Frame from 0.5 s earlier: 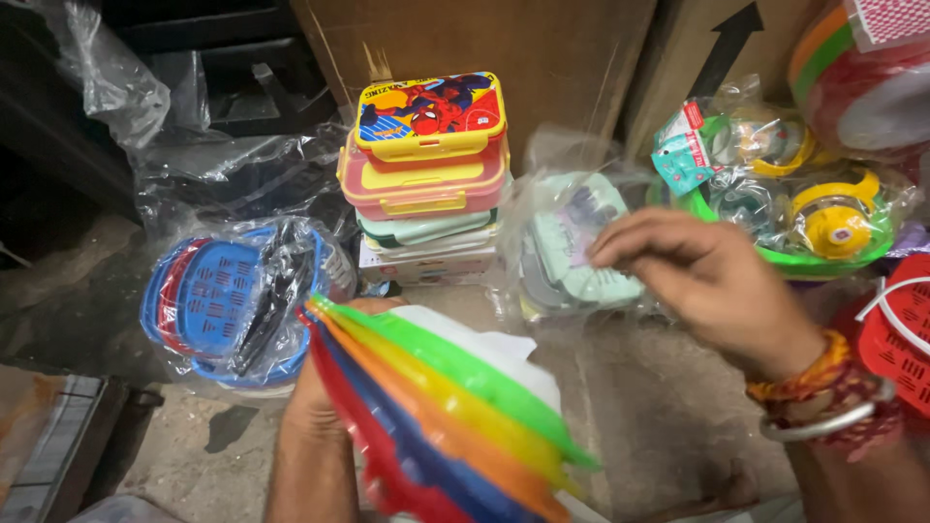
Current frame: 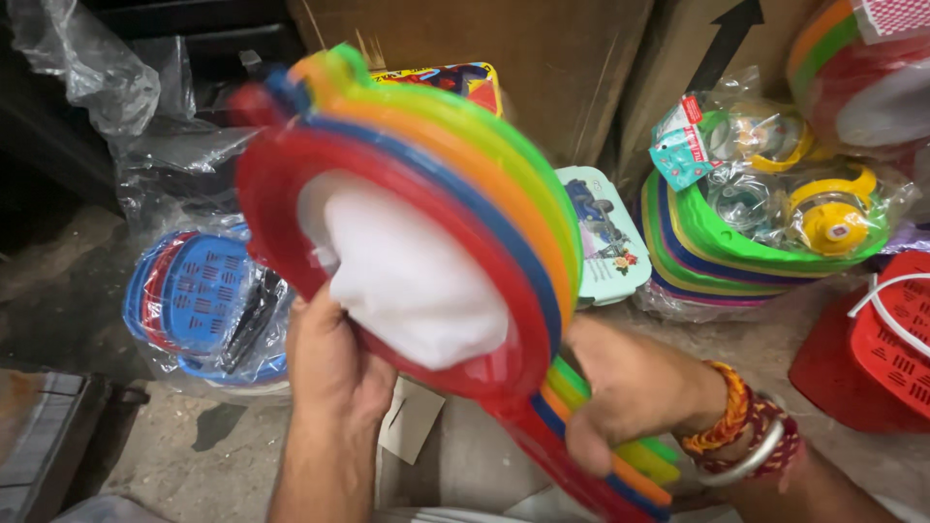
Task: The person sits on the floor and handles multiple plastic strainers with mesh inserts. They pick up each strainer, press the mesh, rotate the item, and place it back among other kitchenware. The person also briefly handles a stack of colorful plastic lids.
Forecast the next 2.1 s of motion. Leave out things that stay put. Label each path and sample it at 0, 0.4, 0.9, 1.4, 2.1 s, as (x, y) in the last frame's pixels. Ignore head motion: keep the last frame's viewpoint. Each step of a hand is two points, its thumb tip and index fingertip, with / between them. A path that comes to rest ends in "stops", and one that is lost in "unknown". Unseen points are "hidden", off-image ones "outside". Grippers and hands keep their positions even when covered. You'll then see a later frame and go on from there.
stack of colorful plastic strainers: (418, 247) (487, 197) (444, 247) (429, 278) (523, 189)
left hand: (349, 263)/(360, 236) (330, 200)/(368, 165) (363, 174)/(384, 168) (366, 221)/(359, 209) (380, 235)/(352, 201)
right hand: (574, 458)/(482, 319) (568, 384)/(523, 276) (604, 408)/(525, 344) (547, 406)/(488, 334) (578, 308)/(555, 259)

